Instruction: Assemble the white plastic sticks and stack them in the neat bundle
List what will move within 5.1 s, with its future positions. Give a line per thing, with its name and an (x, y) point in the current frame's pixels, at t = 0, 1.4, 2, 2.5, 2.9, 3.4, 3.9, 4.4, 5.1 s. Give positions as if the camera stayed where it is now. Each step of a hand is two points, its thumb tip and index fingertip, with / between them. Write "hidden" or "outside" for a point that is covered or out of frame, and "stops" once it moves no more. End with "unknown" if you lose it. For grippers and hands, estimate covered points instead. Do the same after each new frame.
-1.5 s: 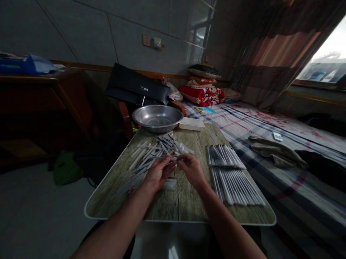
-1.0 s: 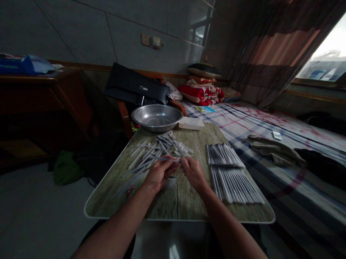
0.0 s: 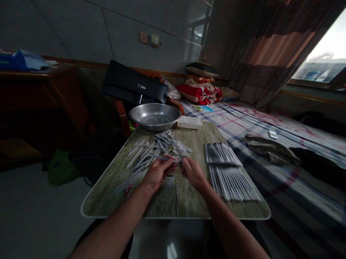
white plastic stick: (169, 160) (151, 152) (162, 157) (179, 164) (182, 162) (182, 166) (185, 169) (186, 171) (191, 168)
thin dark rod: hidden (179, 158) (177, 159) (186, 157) (184, 157) (181, 158) hidden hidden hidden
left hand: (174, 160)/(172, 159) (158, 151)/(155, 149) (165, 154)/(168, 155) (178, 166)/(181, 168) (178, 167)/(181, 170) (179, 171)/(180, 174) (180, 175)/(184, 177) (179, 176)/(181, 179) (181, 170)/(184, 159)
right hand: (181, 161)/(181, 167) (186, 161)/(183, 162) (183, 169)/(180, 167) (194, 152)/(191, 150) (191, 156)/(189, 153) (190, 157)/(187, 162) (188, 159)/(180, 165) (188, 161)/(179, 167) (204, 182)/(202, 182)

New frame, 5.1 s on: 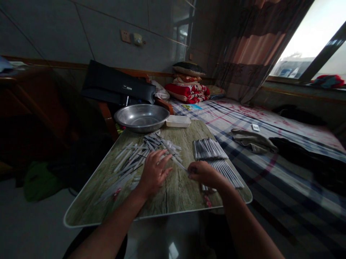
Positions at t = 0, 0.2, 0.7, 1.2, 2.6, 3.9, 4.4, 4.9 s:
white plastic stick: (180, 165) (208, 164) (210, 174) hidden hidden hidden hidden hidden
white plastic stick: hidden hidden hidden hidden (137, 154) (149, 157) (152, 159) (158, 159)
thin dark rod: hidden hidden hidden (153, 175) (153, 175) (158, 175) (163, 172) (170, 165)
left hand: (170, 167)/(172, 157) (164, 161)/(166, 151) (162, 160)/(164, 155) (145, 153)/(144, 146) (141, 154)/(142, 149) (151, 157)/(156, 154) (155, 159)/(159, 156) (158, 160)/(161, 157)
right hand: (192, 177)/(191, 177) (214, 175)/(215, 177) (217, 179)/(219, 186) (205, 169)/(209, 175) (163, 185)/(163, 184) (168, 174)/(165, 175) (171, 173)/(169, 171) (179, 168)/(176, 169)

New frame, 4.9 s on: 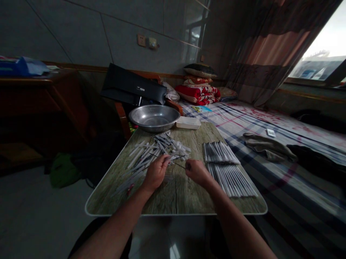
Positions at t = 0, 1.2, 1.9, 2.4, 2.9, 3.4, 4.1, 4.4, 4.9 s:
white plastic stick: (169, 159) (171, 166) (156, 151) (159, 157) (168, 159) (174, 160) (175, 161) stops
thin dark rod: (180, 166) (180, 157) (176, 159) hidden hidden hidden (176, 156) stops
left hand: (169, 160)/(172, 157) (177, 168)/(179, 169) (159, 152)/(159, 148) (163, 155)/(154, 143) (170, 161)/(173, 155) (173, 164)/(178, 160) (175, 166)/(179, 161) stops
right hand: (188, 170)/(186, 170) (194, 154)/(186, 158) (183, 158)/(180, 157) (172, 150)/(171, 151) (180, 150)/(177, 149) (182, 158)/(180, 157) (183, 162)/(183, 161) (184, 159)/(187, 168) (184, 162)/(185, 167)

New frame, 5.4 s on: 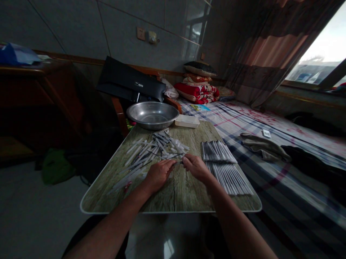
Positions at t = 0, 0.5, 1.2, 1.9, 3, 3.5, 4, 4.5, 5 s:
white plastic stick: (175, 161) (174, 159) (160, 159) (163, 155) (167, 157) (172, 162) (223, 176) (219, 179) hidden
left hand: (174, 166)/(178, 162) (171, 164)/(176, 161) (156, 150)/(156, 151) (162, 152)/(160, 152) (165, 154)/(162, 155) (176, 163)/(175, 164) (172, 161)/(171, 161) (172, 162)/(169, 162) (154, 148)/(153, 149)
right hand: (182, 160)/(185, 166) (183, 158)/(184, 164) (185, 164)/(181, 164) (177, 164)/(176, 161) (177, 161)/(179, 163) (183, 177)/(181, 177) (231, 186)/(234, 191) (225, 181)/(229, 189) (203, 166)/(202, 169)

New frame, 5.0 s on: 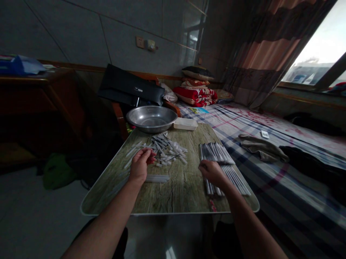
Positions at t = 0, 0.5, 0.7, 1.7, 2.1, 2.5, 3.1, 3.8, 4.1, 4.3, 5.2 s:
white plastic stick: (158, 178) (158, 178) (158, 178) (153, 175) (159, 175) (158, 167) (160, 174) (157, 161) (161, 162) (162, 164) (144, 154)
left hand: (152, 151)/(151, 151) (149, 150)/(148, 150) (146, 150)/(146, 150) (139, 176)/(141, 175) (149, 183)/(150, 183) (162, 167)/(162, 167) (165, 170)/(163, 178) (152, 159)/(153, 158) (155, 159)/(156, 159) (157, 159)/(158, 159) (143, 153)/(143, 152)
right hand: (200, 167)/(200, 171) (173, 170)/(168, 168) (171, 171)/(165, 169) (167, 178)/(165, 177) (170, 176)/(170, 176) (164, 171)/(165, 172) (178, 161)/(175, 160) (178, 172)/(175, 166) (178, 176)/(174, 170) (175, 175)/(174, 169) (174, 161)/(175, 163)

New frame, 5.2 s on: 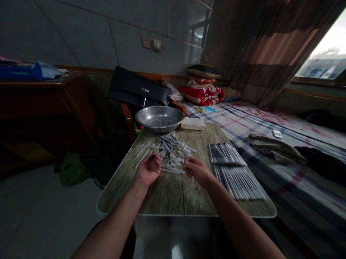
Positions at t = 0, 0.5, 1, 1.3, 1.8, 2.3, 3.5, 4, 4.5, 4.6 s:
white plastic stick: (154, 155) (152, 152) (153, 153) (156, 153) (170, 157) (177, 160) (177, 161) stops
left hand: (154, 154)/(154, 153) (150, 152)/(151, 151) (149, 152)/(151, 151) (153, 153)/(154, 152) (165, 156)/(166, 155) (172, 158)/(173, 157) (173, 159)/(173, 159) stops
right hand: (185, 162)/(186, 164) (178, 154)/(174, 154) (173, 151)/(171, 151) (173, 153)/(170, 152) (186, 160)/(187, 159) (184, 161)/(187, 161) (185, 165)/(185, 162) (186, 159)/(186, 168) (185, 163)/(186, 167) (184, 165)/(186, 166)

